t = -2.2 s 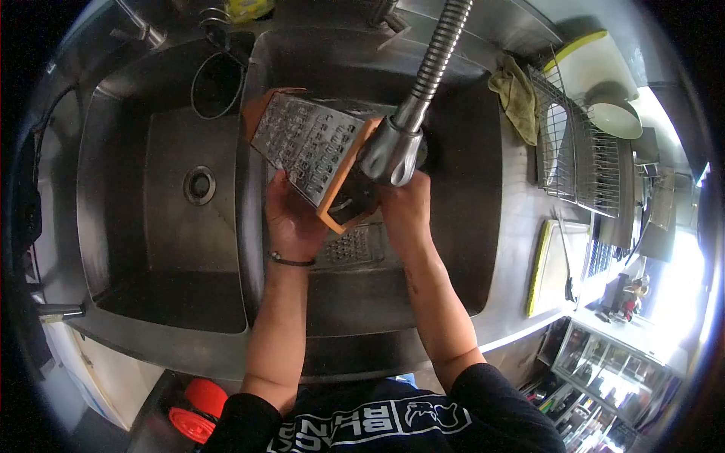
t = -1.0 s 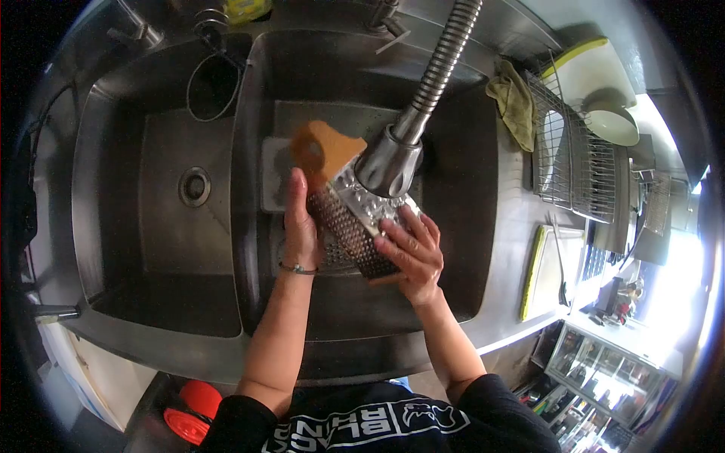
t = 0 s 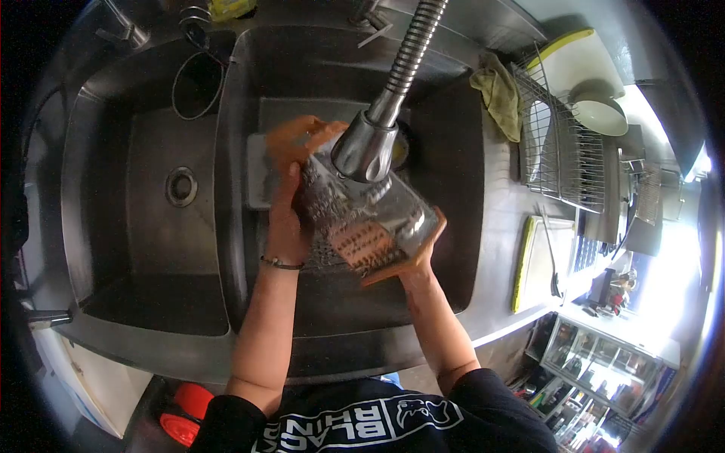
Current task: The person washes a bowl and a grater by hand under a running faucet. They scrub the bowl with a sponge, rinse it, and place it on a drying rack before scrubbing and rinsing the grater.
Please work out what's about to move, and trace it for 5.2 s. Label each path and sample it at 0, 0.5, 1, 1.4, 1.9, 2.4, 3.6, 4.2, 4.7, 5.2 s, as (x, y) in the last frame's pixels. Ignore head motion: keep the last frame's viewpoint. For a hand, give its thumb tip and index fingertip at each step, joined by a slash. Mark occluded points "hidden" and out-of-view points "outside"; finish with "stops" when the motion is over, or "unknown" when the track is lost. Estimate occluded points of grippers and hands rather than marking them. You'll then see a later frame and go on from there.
six-sided metal box grater with orange trim: (357, 206) (340, 175) (318, 180) (295, 159) (356, 193) (352, 199) (416, 203) (615, 193) (575, 104) (576, 109)
left hand: (291, 167)/(313, 153) (274, 162)/(310, 150) (250, 188)/(292, 167) (236, 168)/(283, 146) (294, 160)/(329, 163) (330, 185)/(342, 169) (343, 209)/(338, 160) (368, 211)/(349, 189) (368, 218)/(346, 194) (357, 240)/(341, 225)
right hand: (435, 220)/(410, 199) (375, 204)/(375, 193) (357, 200)/(361, 171) (355, 177)/(354, 178) (406, 196)/(405, 195) (369, 239)/(403, 167) (467, 202)/(461, 215) (667, 225)/(666, 211) (618, 117)/(617, 125) (619, 134)/(622, 126)

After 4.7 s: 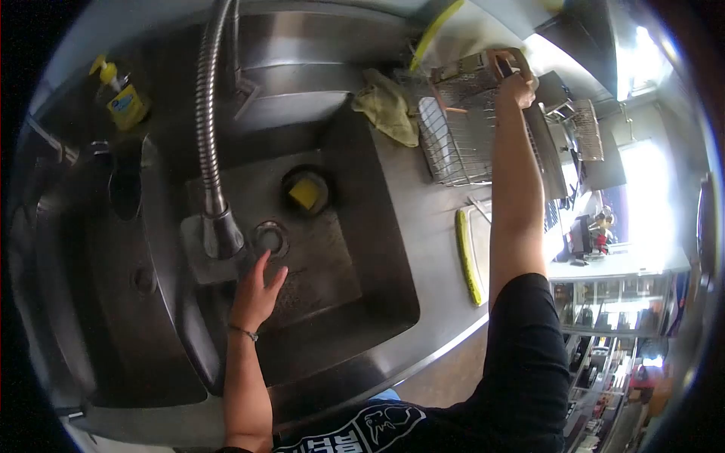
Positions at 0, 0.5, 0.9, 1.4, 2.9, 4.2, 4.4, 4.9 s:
flat metal grater with wire loop handle: (289, 294) (289, 294) (289, 294) (290, 301) (246, 247) (268, 242) stops
yellow and green sponge: (305, 193) (305, 193) (305, 193) (305, 193) (300, 189) (304, 231) (288, 249) (320, 235)
left hand: (285, 271)/(265, 254) (288, 291)/(274, 280) (224, 252)/(219, 244) (228, 250)/(224, 244) (203, 253)/(225, 234) (225, 249)/(246, 234) (224, 251)/(242, 235) (234, 248)/(235, 238)
right hand: (518, 73)/(520, 82) (515, 91)/(517, 81) (296, 283)/(295, 256) (320, 285)/(324, 272) (288, 193)/(297, 184) (300, 250)/(298, 240) (294, 260)/(292, 250) (303, 254)/(302, 236)

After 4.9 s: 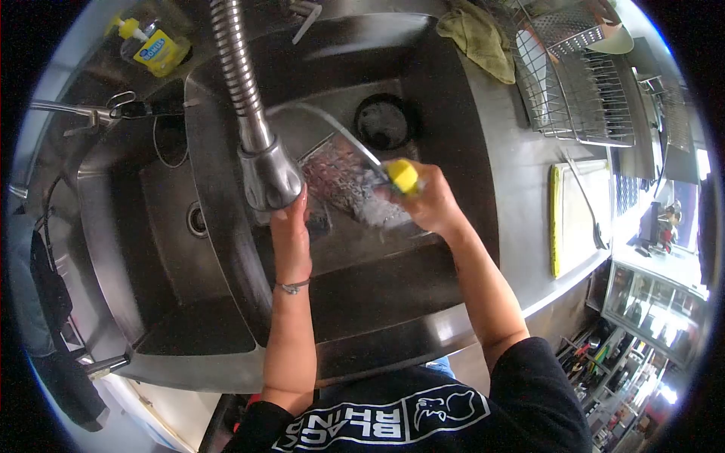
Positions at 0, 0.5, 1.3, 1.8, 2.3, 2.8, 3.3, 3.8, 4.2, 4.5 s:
flat metal grater with wire loop handle: (340, 178) (324, 183) (323, 183) (320, 173) (314, 177) (322, 191) (316, 160) (305, 175) (289, 171) (292, 175)
yellow and green sponge: (401, 177) (357, 160) (331, 158) (326, 203) (336, 204) (375, 196) (337, 213) (380, 206) (367, 212) (401, 192)
left hand: (293, 189)/(296, 176) (295, 204)/(294, 187) (298, 199)/(307, 188) (285, 199)/(291, 186) (268, 194)/(273, 175) (283, 193)/(295, 180) (308, 193)/(317, 183) (302, 195)/(300, 178) (291, 198)/(289, 180) (289, 199)/(286, 185)
right hand: (379, 198)/(378, 176) (346, 179)/(352, 151) (332, 179)/(330, 159) (342, 203)/(333, 191) (350, 205)/(348, 203) (360, 201)/(366, 187) (350, 219)/(346, 179) (384, 188)/(370, 186) (369, 190)/(365, 197) (410, 170)/(390, 178)

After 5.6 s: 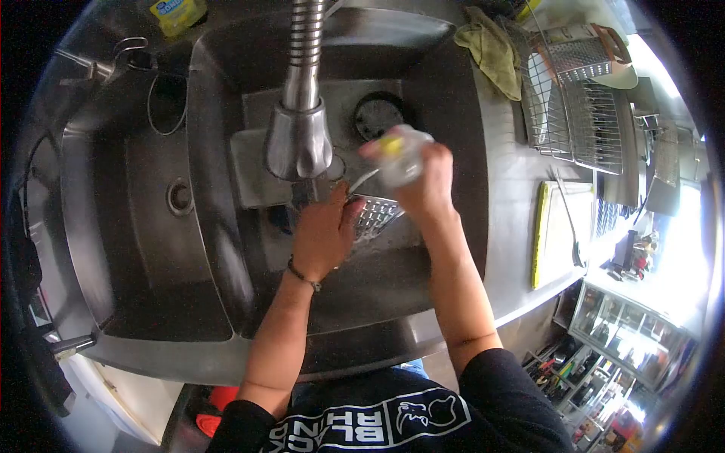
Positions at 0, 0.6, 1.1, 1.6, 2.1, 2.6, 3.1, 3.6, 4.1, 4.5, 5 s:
flat metal grater with wire loop handle: (370, 215) (353, 201) (354, 207) (341, 211) (310, 190) (310, 199) (322, 156) (281, 144) (266, 148) (297, 149) (342, 195)
yellow and green sponge: (395, 149) (409, 151) (403, 154) (359, 157) (347, 192) (371, 191) (403, 176) (367, 196) (364, 183) (365, 158) (366, 119)
left hand: (356, 197)/(346, 187) (320, 181)/(319, 177) (315, 179)/(330, 197) (296, 180)/(326, 169) (262, 174)/(290, 154) (249, 169)/(282, 152) (320, 177)/(316, 178) (289, 176)/(293, 180) (281, 175)/(284, 169) (308, 175)/(306, 174) (307, 174)/(312, 173)
right hand: (375, 150)/(382, 143) (392, 142)/(388, 134) (402, 151)/(392, 141) (339, 179)/(349, 147) (338, 211)/(341, 186) (354, 204)/(357, 196) (401, 158)/(388, 170) (393, 174)/(368, 177) (361, 170)/(352, 186) (389, 115)/(402, 116) (359, 184)/(350, 184)

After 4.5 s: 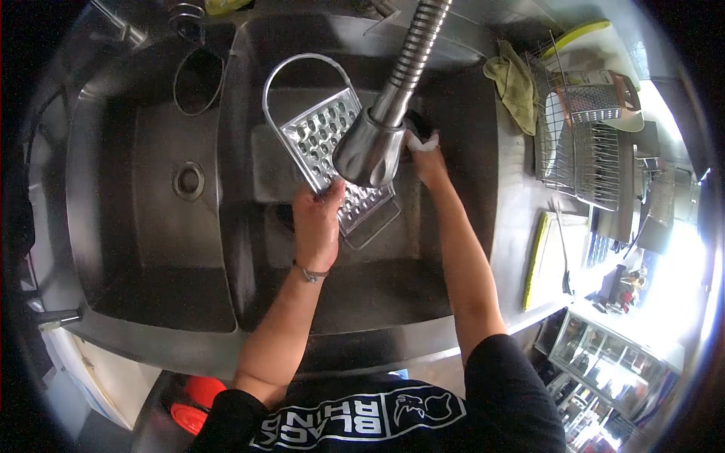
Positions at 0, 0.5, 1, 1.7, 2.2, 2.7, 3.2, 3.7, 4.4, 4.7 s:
flat metal grater with wire loop handle: (334, 153) (367, 203) (348, 213) (343, 229) (350, 229) (333, 188) (338, 196) (345, 169) (349, 183) (312, 169)
yellow and green sponge: (399, 169) (409, 135) stops
left hand: (342, 180)/(340, 178) (343, 179)/(344, 178) (324, 171)/(344, 163) (340, 192)/(352, 189) (320, 188)/(345, 187) (273, 160)/(289, 152) (312, 169)/(319, 171) (329, 176)/(330, 178) (328, 171)/(321, 184) (287, 190)/(330, 171)
right hand: (411, 132)/(421, 135) (385, 195)/(374, 194) (366, 182)/(366, 163) (325, 153)/(327, 145) (327, 180)/(328, 167) (350, 165)/(349, 163) (363, 157)/(358, 160) (373, 160)/(365, 161) (368, 174)/(367, 169) (313, 216)/(324, 176)

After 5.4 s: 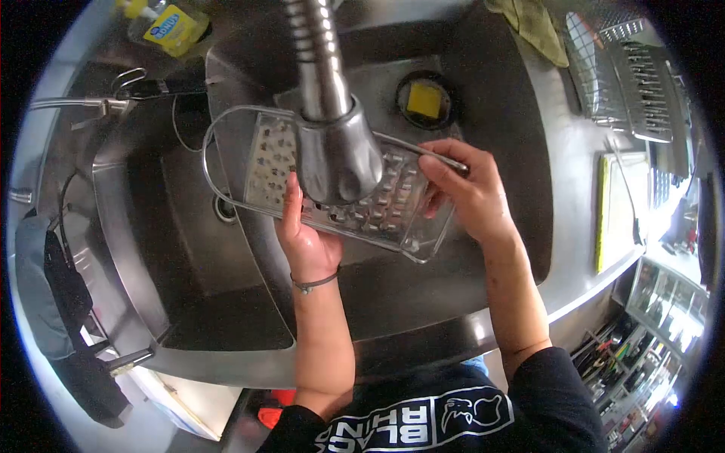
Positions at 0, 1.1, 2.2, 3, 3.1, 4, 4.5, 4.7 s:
flat metal grater with wire loop handle: (334, 181) (320, 163) (339, 166) (373, 186) (370, 182) (351, 151) (323, 148) (332, 161)
yellow and green sponge: (425, 100) (422, 95) (391, 170) (437, 156) (432, 153) (435, 141) (449, 119) (446, 107)
left hand: (289, 186)/(300, 163) (272, 191)/(282, 161) (300, 191)/(319, 153) (303, 180)/(312, 162) (336, 175)/(330, 158) (345, 175)/(344, 171) (303, 180)/(295, 169) (309, 177)/(302, 171)
right hand: (425, 157)/(419, 149) (412, 108)/(424, 91) (409, 189)/(393, 176) (424, 185)/(410, 177) (413, 184)/(405, 169) (429, 130)/(419, 136) (458, 117)/(460, 105) (450, 108)/(460, 103)

